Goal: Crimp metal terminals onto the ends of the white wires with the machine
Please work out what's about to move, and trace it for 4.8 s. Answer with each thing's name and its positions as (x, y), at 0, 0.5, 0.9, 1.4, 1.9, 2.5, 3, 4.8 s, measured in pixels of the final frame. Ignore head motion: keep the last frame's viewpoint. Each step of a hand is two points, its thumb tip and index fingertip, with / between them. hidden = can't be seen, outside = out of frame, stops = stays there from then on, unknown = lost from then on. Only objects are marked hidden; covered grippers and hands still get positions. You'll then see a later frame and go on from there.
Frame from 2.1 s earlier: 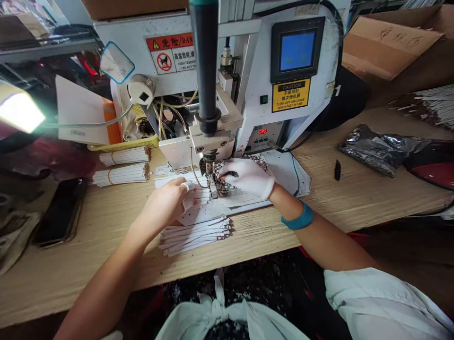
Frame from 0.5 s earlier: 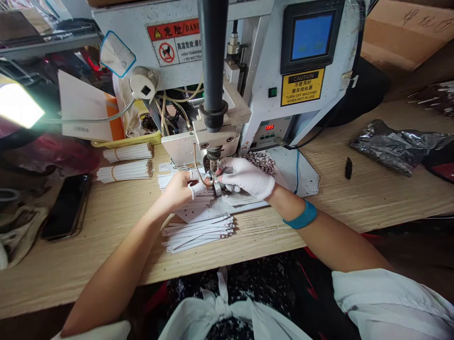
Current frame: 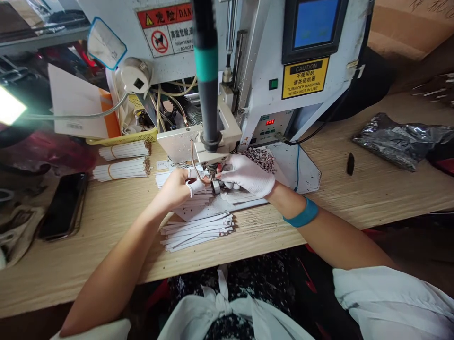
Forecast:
white wire: (202, 183) (201, 183) (201, 186) (213, 201) (217, 204) (219, 204) (218, 204) (214, 215)
small metal terminal: (214, 177) (213, 176) (214, 180) (221, 199) (224, 201) (226, 201) (225, 202) hidden
left hand: (212, 184)/(202, 189) (212, 184)/(203, 189) (212, 186)/(203, 193) (223, 206)/(209, 213) (226, 209)/(217, 213) (230, 208)/(218, 217) (227, 208)/(217, 214) (205, 216)/(205, 223)
right hand: (216, 177)/(218, 172) (216, 177)/(220, 169) (219, 177)/(221, 177) (225, 196)/(224, 205) (226, 198)/(228, 205) (227, 199)/(233, 206) (226, 198)/(231, 207) (241, 169)/(238, 175)

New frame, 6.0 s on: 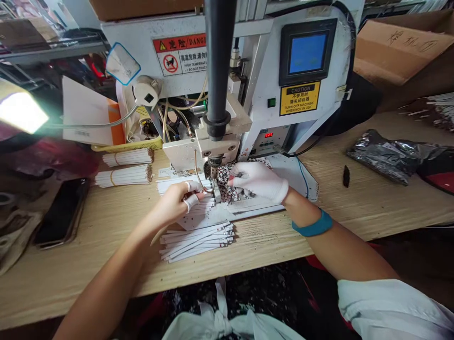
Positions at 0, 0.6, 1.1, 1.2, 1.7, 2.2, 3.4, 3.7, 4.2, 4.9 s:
small metal terminal: (229, 181) (218, 183) (216, 183) (215, 182) (216, 184) (216, 188) hidden hidden hidden hidden
small metal terminal: hidden hidden hidden hidden hidden hidden hidden hidden (233, 185) (215, 184)
left hand: (206, 195)/(204, 199) (212, 191)/(203, 198) (213, 193)/(205, 198) (214, 192)/(205, 198) (215, 193)/(206, 199) (215, 194)/(209, 198) (201, 198)/(200, 203) (198, 192)/(201, 193) (215, 194)/(206, 201) (211, 190)/(208, 196)
right hand: (228, 183)/(230, 182) (219, 186)/(220, 180) (216, 185)/(216, 180) (217, 185)/(217, 180) (216, 186)/(218, 180) (220, 185)/(222, 186) (234, 191)/(228, 194) (241, 184)/(236, 188) (233, 186)/(232, 188) (217, 187)/(217, 181)

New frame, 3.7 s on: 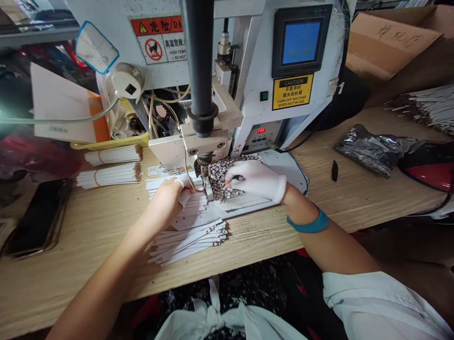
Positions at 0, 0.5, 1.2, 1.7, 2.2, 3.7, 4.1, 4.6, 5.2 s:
small metal terminal: hidden (225, 183) (206, 182) (207, 181) (207, 182) hidden hidden hidden hidden
left hand: (188, 191)/(192, 192) (206, 193)/(197, 200) (202, 189)/(199, 195) (203, 190)/(200, 195) (203, 191)/(200, 194) (194, 191)/(193, 198) (202, 193)/(193, 197) (205, 191)/(196, 196) (205, 192)/(198, 195)
right hand: (233, 181)/(228, 186) (224, 184)/(224, 186) (208, 185)/(208, 179) (209, 184)/(209, 178) (208, 186)/(211, 176) (211, 182)/(211, 177) (208, 184)/(209, 179) stops

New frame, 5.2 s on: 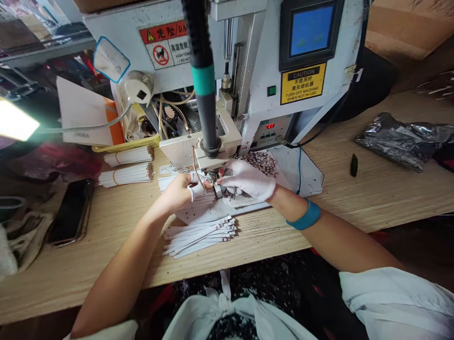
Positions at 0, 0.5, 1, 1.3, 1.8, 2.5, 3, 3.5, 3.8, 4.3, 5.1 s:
white wire: hidden hidden hidden (201, 190) (199, 189) (202, 185) (204, 185) (204, 185) (203, 186) (201, 200) hidden
left hand: (213, 189)/(207, 192) (210, 192)/(203, 196) (199, 193)/(198, 193) (197, 194)/(200, 197) (195, 190)/(202, 191) (210, 190)/(206, 192) (214, 189)/(207, 193) (213, 189)/(205, 192) (213, 189)/(209, 191) (197, 199)/(196, 205) (203, 189)/(202, 192)
right hand: (217, 183)/(220, 175) (225, 180)/(225, 176) (238, 180)/(231, 179) (227, 174)/(220, 173) (225, 179)/(221, 179) (216, 181)/(216, 175) (217, 181)/(218, 175) (217, 181)/(218, 174) (218, 181)/(223, 172) (238, 179)/(231, 182) (218, 178)/(222, 180)

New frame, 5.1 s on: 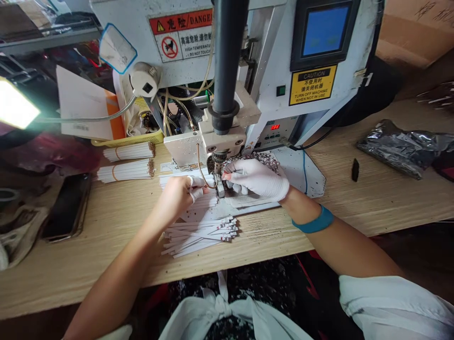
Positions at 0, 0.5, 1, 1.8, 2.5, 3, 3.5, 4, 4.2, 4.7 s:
white wire: (202, 191) (206, 187) (208, 185) (208, 186) (208, 189) (216, 202) (214, 221) hidden hidden hidden
small metal terminal: (223, 176) (219, 179) (219, 178) (219, 180) (218, 184) (224, 199) (230, 218) hidden hidden hidden
bunch of white wires: hidden hidden hidden hidden hidden hidden hidden (195, 182) (198, 183) (157, 209)
left hand: (206, 188)/(204, 191) (214, 187)/(207, 194) (221, 189)/(209, 193) (218, 189)/(211, 192) (220, 188)/(211, 196) (222, 203)/(211, 213) (211, 221)/(210, 226) (198, 191)/(200, 193) (198, 189)/(200, 193) (164, 191)/(167, 183)
right hand: (222, 177)/(226, 179) (219, 182)/(219, 176) (219, 180)/(223, 176) (220, 181)/(224, 173) (222, 181)/(227, 176) (228, 197)/(229, 207) (238, 192)/(235, 197) (238, 171)/(227, 170) (240, 169)/(230, 171) (232, 211)/(223, 212)

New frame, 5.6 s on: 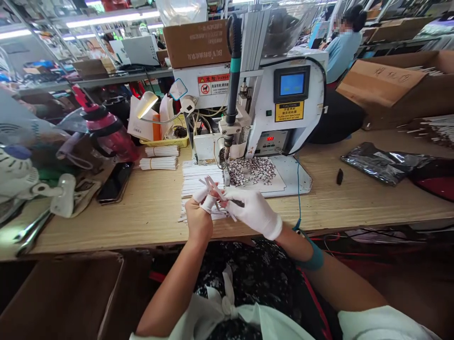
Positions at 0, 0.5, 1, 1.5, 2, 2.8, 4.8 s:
bunch of white wires: (216, 194) (214, 196) (201, 204) (195, 203) (200, 177) (187, 173) (178, 194)
left hand: (218, 189)/(217, 186) (218, 190)/(222, 191) (201, 193)/(199, 202) (191, 187)/(197, 196) (194, 172)/(199, 175) (189, 174)/(183, 181) (188, 201)/(181, 210)
right hand: (222, 201)/(224, 207) (222, 200)/(230, 216) (237, 197)/(229, 198) (208, 204)/(206, 206) (202, 196)/(199, 196) (190, 177)/(188, 173) (180, 190)/(177, 189)

